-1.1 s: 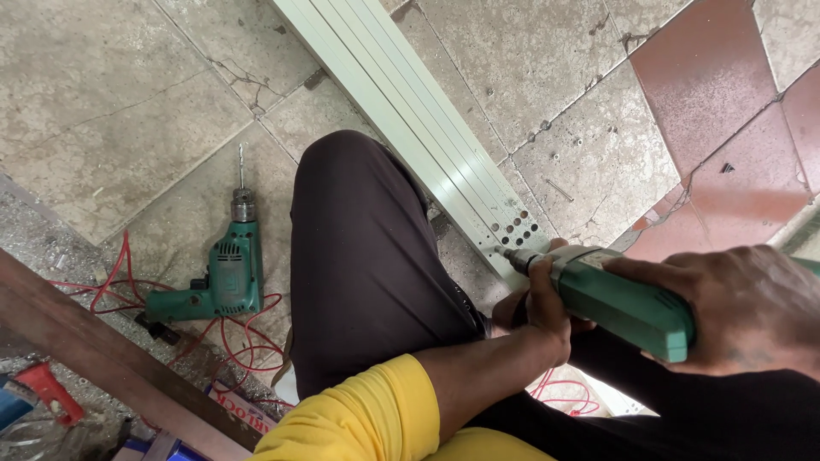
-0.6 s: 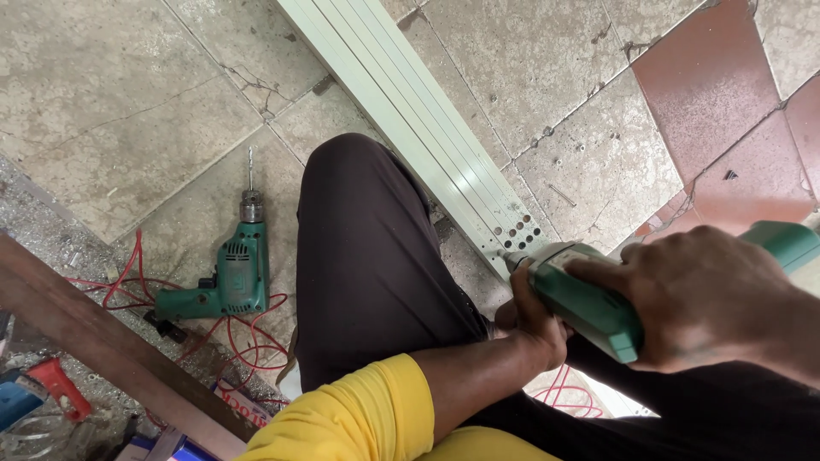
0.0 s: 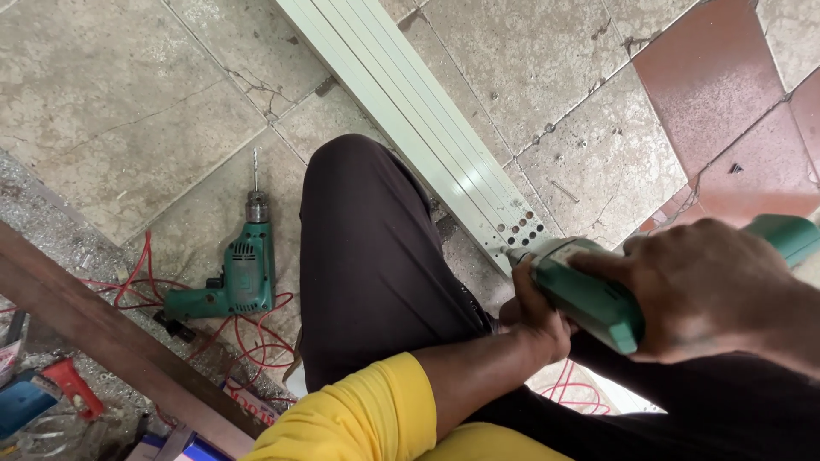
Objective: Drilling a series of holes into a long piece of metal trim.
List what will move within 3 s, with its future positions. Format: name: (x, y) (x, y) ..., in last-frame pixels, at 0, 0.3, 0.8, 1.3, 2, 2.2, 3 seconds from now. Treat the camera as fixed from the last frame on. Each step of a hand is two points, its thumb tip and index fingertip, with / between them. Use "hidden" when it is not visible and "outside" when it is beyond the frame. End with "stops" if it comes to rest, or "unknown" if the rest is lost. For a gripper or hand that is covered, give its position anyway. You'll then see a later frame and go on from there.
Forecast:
green electric drill with grey collar: (589, 292) (607, 294) (625, 311) (612, 295) (596, 289) (594, 293) (584, 265)
left hand: (526, 256)/(573, 267) (530, 259)/(578, 273) (547, 265)/(590, 279) (535, 250)/(570, 266) (525, 250)/(558, 259) (525, 253)/(548, 276) (520, 236)/(560, 242)
right hand: (634, 343)/(587, 268) (648, 340)/(596, 264) (680, 360)/(619, 282) (659, 352)/(607, 261) (634, 339)/(587, 259) (623, 348)/(589, 263) (619, 320)/(581, 233)

